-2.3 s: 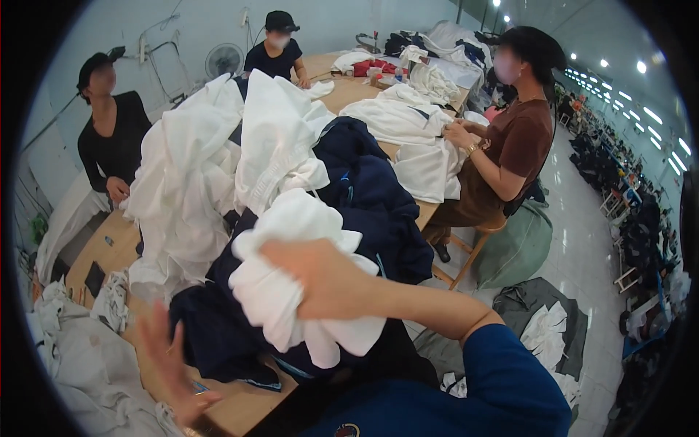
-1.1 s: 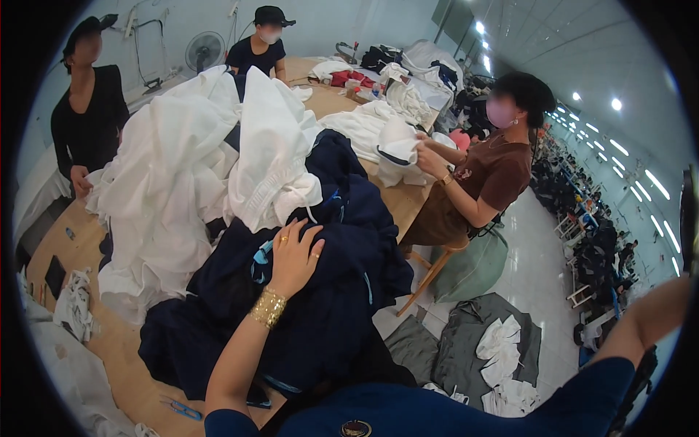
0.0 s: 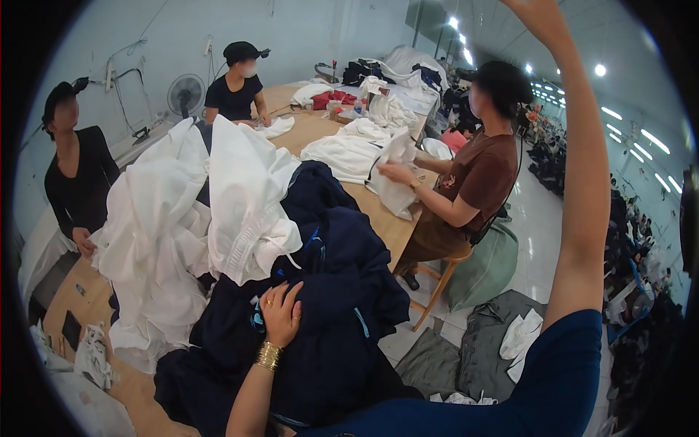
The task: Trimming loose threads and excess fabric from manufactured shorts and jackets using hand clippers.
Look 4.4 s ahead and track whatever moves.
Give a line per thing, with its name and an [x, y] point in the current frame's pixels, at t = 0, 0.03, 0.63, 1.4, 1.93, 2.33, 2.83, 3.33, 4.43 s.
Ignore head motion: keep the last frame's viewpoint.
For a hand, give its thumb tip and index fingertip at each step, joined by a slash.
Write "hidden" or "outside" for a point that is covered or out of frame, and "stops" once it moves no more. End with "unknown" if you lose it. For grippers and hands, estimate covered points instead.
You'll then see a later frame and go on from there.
blue thread clippers: outside outside outside outside outside outside [355, 371] [374, 352] [379, 359]
left hand: [300, 302]/[299, 284] [301, 302]/[300, 284] [310, 326]/[310, 307] outside outside outside [344, 401]/[339, 389] [236, 249]/[225, 233] [200, 197]/[199, 196]
right hand: [498, 2]/outside [502, 3]/outside [612, 183]/[578, 144] [299, 409]/[289, 403] outside/[297, 432] [309, 429]/[295, 414] [344, 374]/[329, 374] [363, 355]/[355, 350] [365, 363]/[359, 354]

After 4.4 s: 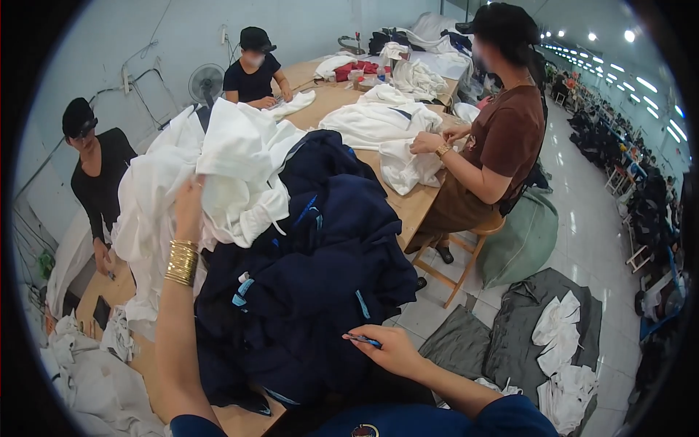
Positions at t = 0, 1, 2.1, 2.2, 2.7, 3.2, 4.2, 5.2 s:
blue thread clippers: [364, 340] [266, 254] [282, 187] [304, 191] [349, 245] [303, 310] [318, 96] [252, 270]
white drawstring shorts: [242, 175] [192, 264] [250, 296] [244, 301] [244, 302] [259, 294] [217, 240] [258, 311]
left hand: [199, 176]/[201, 175] [111, 214]/[129, 194] [180, 329]/[170, 316] [185, 341]/[177, 330] [222, 336]/[210, 324] [210, 332]/[211, 334] [107, 274]/[119, 255] [282, 346]/[269, 321]
right hand: [355, 342]/[349, 332] [249, 293]/[248, 254] [266, 197]/[270, 190] [287, 206]/[290, 200] [329, 264]/[326, 248] [298, 315]/[298, 303] [284, 114]/[301, 107] [253, 299]/[245, 284]

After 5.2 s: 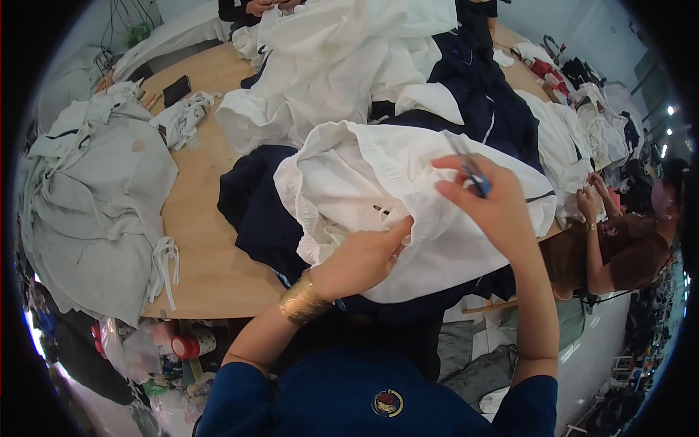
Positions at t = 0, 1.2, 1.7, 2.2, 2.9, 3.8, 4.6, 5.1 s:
blue thread clippers: [471, 169] [643, 164] [633, 171] [557, 195] [496, 228] [482, 248] [508, 231] [492, 241]
white drawstring shorts: [410, 202] [472, 185] [465, 190] [444, 217] [459, 205] stops
left hand: [400, 251]/[405, 218] [308, 181]/[288, 169] [320, 176]/[310, 161] [413, 160]/[410, 143] [451, 211]/[452, 209] [440, 215]/[441, 215] [450, 219]/[445, 222] [452, 215]/[445, 219]
right hand: [446, 193]/[442, 172] [631, 165]/[626, 160] [620, 171]/[614, 166] [549, 189]/[550, 180] [459, 226]/[464, 214] [456, 260]/[484, 230] [485, 223]/[486, 220] [474, 250]/[493, 227]

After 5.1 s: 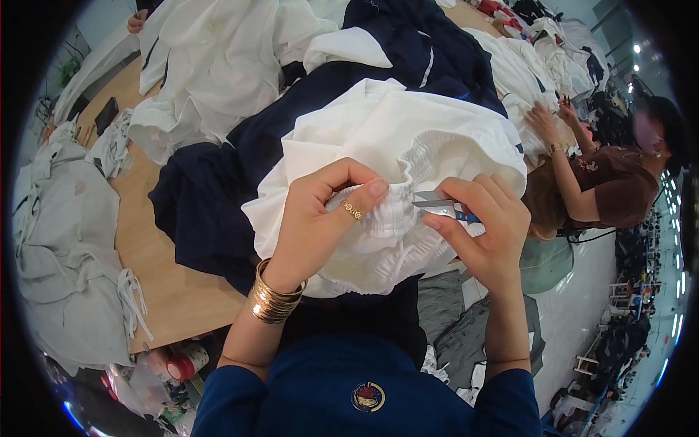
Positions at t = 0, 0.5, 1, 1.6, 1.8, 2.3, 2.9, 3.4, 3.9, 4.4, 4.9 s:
blue thread clippers: [446, 208] [435, 204] [437, 205] [438, 210] [433, 209] [426, 205] [424, 207] [422, 206] [453, 191] [447, 222] [442, 226]
right hand: [424, 222]/[445, 190] [423, 215]/[441, 192] [425, 218]/[444, 197] [426, 219]/[446, 201] [421, 218]/[442, 198] [414, 214]/[435, 195] [408, 217]/[433, 199] [407, 217]/[430, 201] [419, 204]/[443, 184] [418, 198]/[425, 176] [407, 248]/[436, 207]

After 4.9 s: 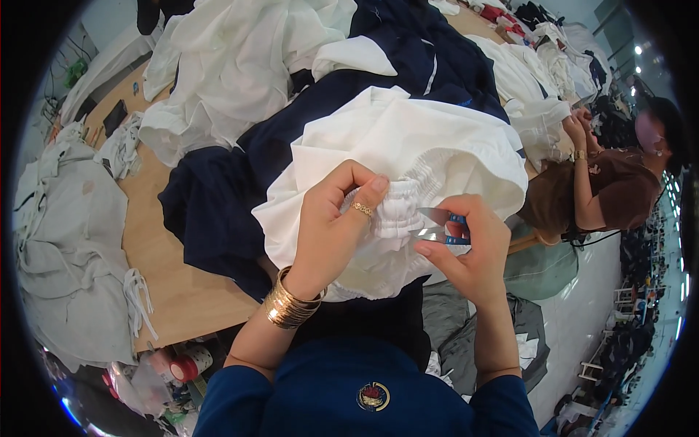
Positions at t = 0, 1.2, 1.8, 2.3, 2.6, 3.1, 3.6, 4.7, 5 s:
blue thread clippers: [443, 226] [437, 233] [438, 226] [411, 237] [408, 237] [410, 237] [412, 238] [477, 201] [502, 229]
white drawstring shorts: [393, 175] [391, 177] [394, 178] [390, 175] [392, 174] [396, 174] [395, 175] [392, 191] [396, 192]
left hand: [383, 181]/[379, 195] [378, 180]/[375, 194] [389, 185]/[383, 198] [400, 193]/[386, 198] [396, 190]/[381, 198] [399, 188]/[382, 199] [399, 188]/[383, 197] [326, 138]/[319, 143] [290, 179]/[289, 165]
right hand: [410, 247]/[438, 208] [418, 247]/[440, 221] [418, 244]/[439, 223] [404, 250]/[427, 231] [406, 246]/[428, 233] [406, 247]/[429, 234] [408, 247]/[431, 234] [452, 203]/[462, 177] [476, 217]/[478, 193]

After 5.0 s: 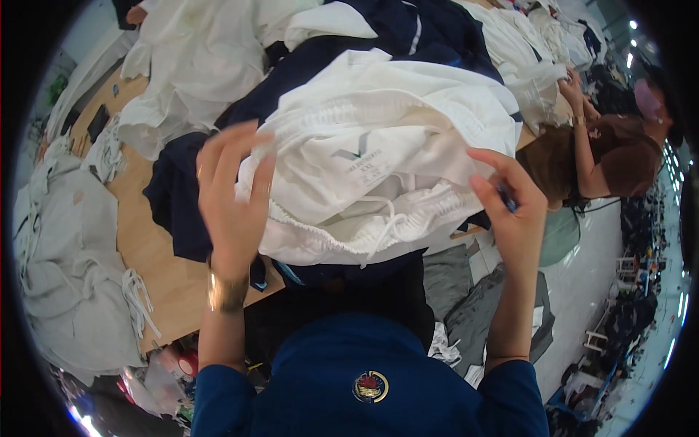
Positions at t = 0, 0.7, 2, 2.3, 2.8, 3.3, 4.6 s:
blue thread clippers: [503, 194] [432, 261] [407, 235] [414, 228] [411, 226] [393, 234] outside
white drawstring shorts: [382, 158] [377, 159] [362, 167] [364, 161] [359, 166] [391, 158] [363, 91]
left hand: [265, 155]/[262, 140] [367, 266]/[380, 253] [245, 209]/[244, 197] [256, 215]/[246, 198] [210, 201]/[215, 198] [296, 216]/[295, 198] [81, 80]/[101, 63]
right hand: [474, 182]/[475, 155] [415, 252]/[413, 234] [394, 242]/[386, 219] [390, 234]/[394, 218] [389, 232]/[395, 219] [372, 241]/[376, 222] outside

